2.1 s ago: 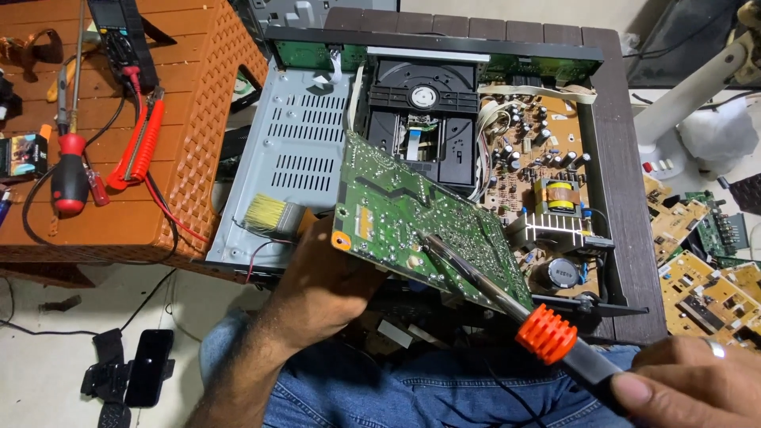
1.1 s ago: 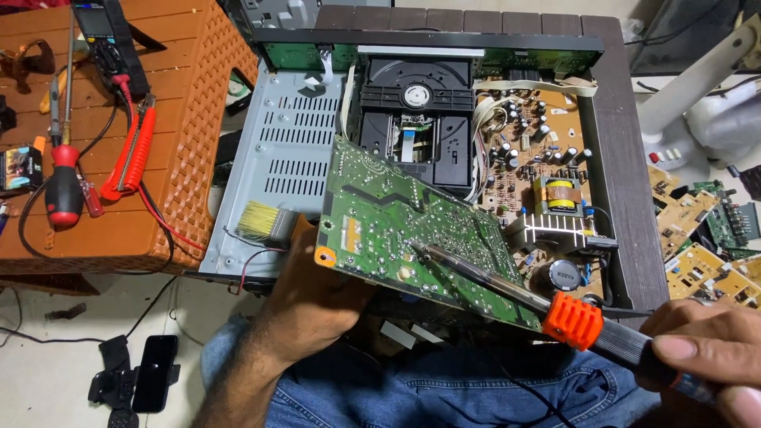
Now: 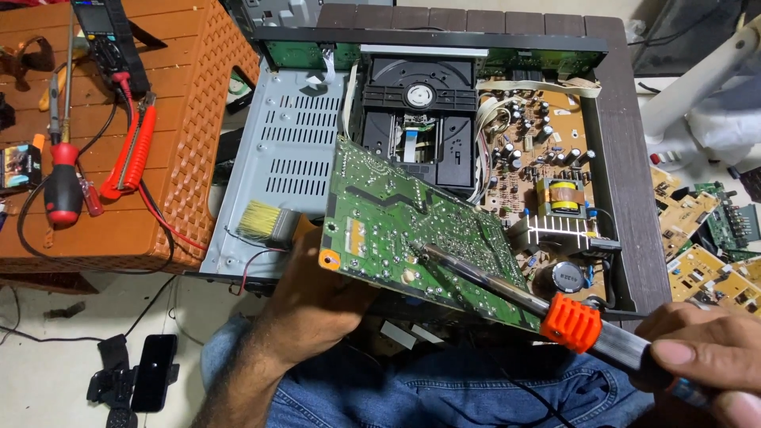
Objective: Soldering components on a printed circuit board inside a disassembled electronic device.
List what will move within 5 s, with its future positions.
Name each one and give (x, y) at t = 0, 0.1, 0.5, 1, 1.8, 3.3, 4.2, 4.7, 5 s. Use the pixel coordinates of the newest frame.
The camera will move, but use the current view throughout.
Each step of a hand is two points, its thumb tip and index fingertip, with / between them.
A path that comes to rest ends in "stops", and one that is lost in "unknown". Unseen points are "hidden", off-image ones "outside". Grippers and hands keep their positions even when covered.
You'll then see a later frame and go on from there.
green printed circuit board: (419, 237) (418, 237) (419, 237) (420, 234) (408, 211) (409, 214) (409, 213) (410, 212) (418, 212)
soldering iron with orange collar: (571, 323) (571, 325) (580, 322) (593, 310) (547, 268) (577, 274) (560, 262) (588, 251) (586, 248)
left hand: (382, 277)/(394, 268) (381, 278)/(393, 269) (384, 279)/(394, 273) (370, 282)/(382, 278) (376, 238)/(377, 237) (356, 252)/(356, 257) (371, 254)/(370, 249) (368, 246)/(373, 251) (387, 233)/(394, 233)
right hand: (734, 397)/(652, 336) (735, 403)/(653, 339) (725, 395)/(663, 340) (688, 347)/(676, 341) (691, 320)/(635, 281) (730, 328)/(667, 291) (706, 314)/(650, 281) (742, 300)/(691, 273) (740, 266)/(686, 260)

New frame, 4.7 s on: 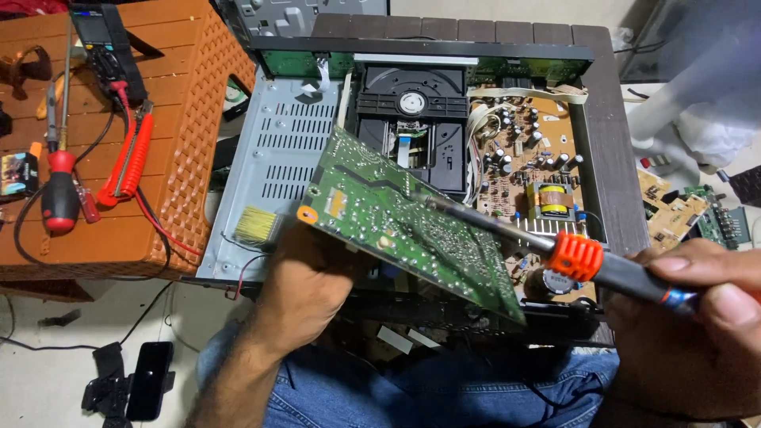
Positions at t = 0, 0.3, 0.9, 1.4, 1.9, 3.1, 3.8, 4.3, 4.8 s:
soldering iron with orange collar: (575, 257) (574, 254) (553, 265) (551, 267) (552, 268) (539, 271) stops
left hand: (361, 254)/(366, 259) (378, 241)/(385, 241) (339, 281)/(333, 305) (350, 255)/(363, 252) (363, 266)/(367, 240) (352, 263)/(363, 248) (354, 280)/(361, 269) (353, 264)/(363, 247) (356, 267)/(359, 244)
right hand: (723, 304)/(675, 278) (721, 271)/(670, 266) (701, 273)/(640, 272) (696, 280)/(646, 275) (701, 283)/(644, 279) (678, 292)/(619, 281) (684, 291)/(632, 291) (682, 289)/(619, 286) (683, 294)/(627, 289)

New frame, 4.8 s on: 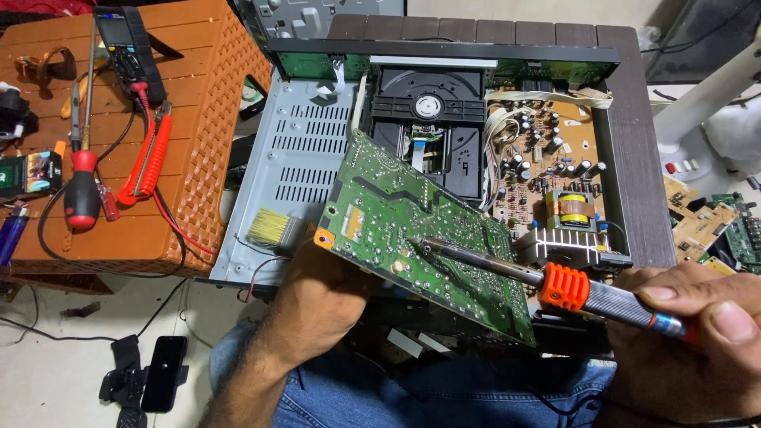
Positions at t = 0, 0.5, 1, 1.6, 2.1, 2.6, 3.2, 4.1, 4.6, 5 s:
left hand: (369, 273)/(372, 249) (365, 268)/(375, 245) (364, 275)/(377, 260) (368, 275)/(372, 264) (369, 268)/(359, 291) (372, 267)/(378, 258) (368, 277)/(373, 266) (374, 274)/(383, 255) (372, 271)/(381, 245) (363, 277)/(378, 260)
right hand: (718, 317)/(655, 308) (725, 316)/(655, 308) (710, 302)/(651, 303) (730, 313)/(668, 300) (739, 311)/(675, 302) (737, 301)/(673, 297) (730, 313)/(668, 303) (725, 317)/(660, 305) (709, 317)/(647, 307) (706, 321)/(646, 307)

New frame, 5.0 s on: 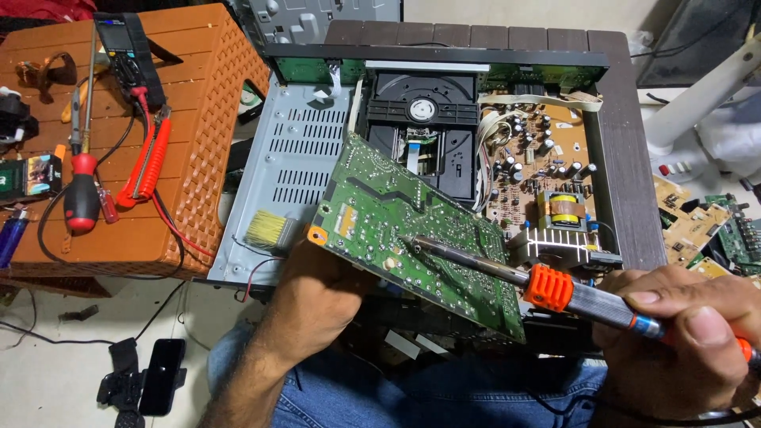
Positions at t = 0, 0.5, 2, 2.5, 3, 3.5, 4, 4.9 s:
soldering iron with orange collar: (548, 289) (547, 288) (549, 285) (562, 272) (566, 264) (573, 259) (579, 257) (585, 233)
left hand: (361, 277)/(375, 260) (363, 272)/(368, 275) (363, 278)/(361, 295) (367, 281)/(368, 288) (380, 271)/(387, 284) (389, 272)/(394, 268) (384, 276)/(386, 274) (370, 261)/(376, 246)
right hand: (691, 317)/(634, 304) (689, 319)/(634, 304) (688, 314)/(637, 302) (714, 305)/(659, 300) (715, 297)/(668, 292) (743, 288)/(681, 293) (755, 295)/(687, 292) (711, 284)/(669, 258)

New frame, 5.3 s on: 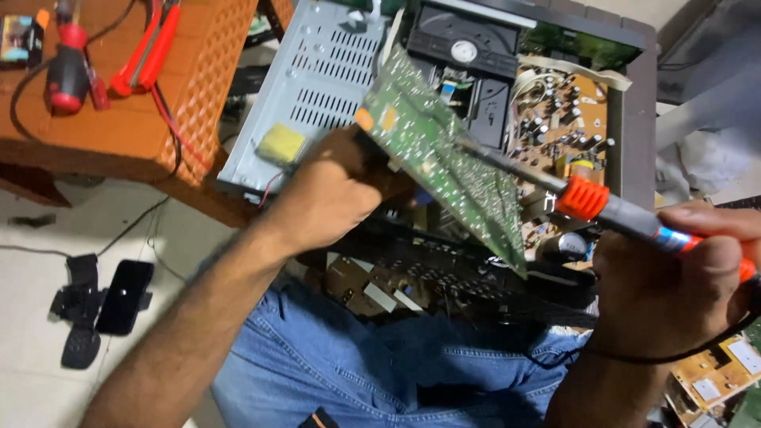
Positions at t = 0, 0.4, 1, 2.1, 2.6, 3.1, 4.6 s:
green printed circuit board: (445, 159) (440, 163) (447, 159) (446, 163) (445, 162) (440, 172) (466, 163)
soldering iron with orange collar: (583, 199) (574, 202) (568, 209) (561, 218) (562, 218) (550, 200) (569, 226)
left hand: (395, 190)/(414, 196) (371, 201)/(359, 212) (420, 183)/(428, 163) (416, 189)/(432, 153) (401, 192)/(418, 170) (373, 201)/(377, 201) (449, 211)/(437, 155)
right hand: (722, 244)/(684, 230) (713, 241)/(672, 224) (699, 244)/(659, 234) (680, 255)/(643, 244) (685, 258)/(646, 247) (661, 243)/(633, 238) (700, 271)/(649, 255)

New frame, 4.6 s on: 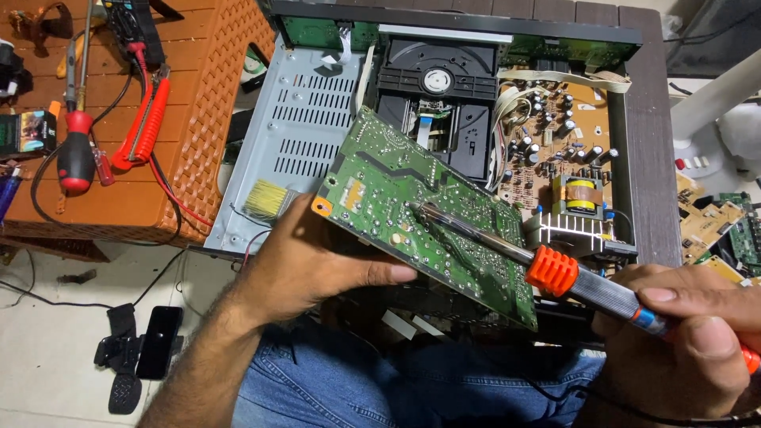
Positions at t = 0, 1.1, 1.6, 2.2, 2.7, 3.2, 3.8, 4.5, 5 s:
left hand: (403, 279)/(396, 212) (400, 281)/(353, 173) (407, 277)/(391, 224) (403, 279)/(392, 217) (404, 276)/(399, 212) (401, 278)/(397, 208) (391, 277)/(390, 175) (350, 266)/(344, 189) (373, 253)/(367, 237)
right hand: (702, 327)/(645, 302) (697, 332)/(647, 308) (725, 334)/(663, 312) (714, 332)/(651, 310) (705, 330)/(649, 310) (706, 330)/(652, 312) (712, 322)/(663, 304) (694, 324)/(645, 305) (708, 323)/(654, 306)

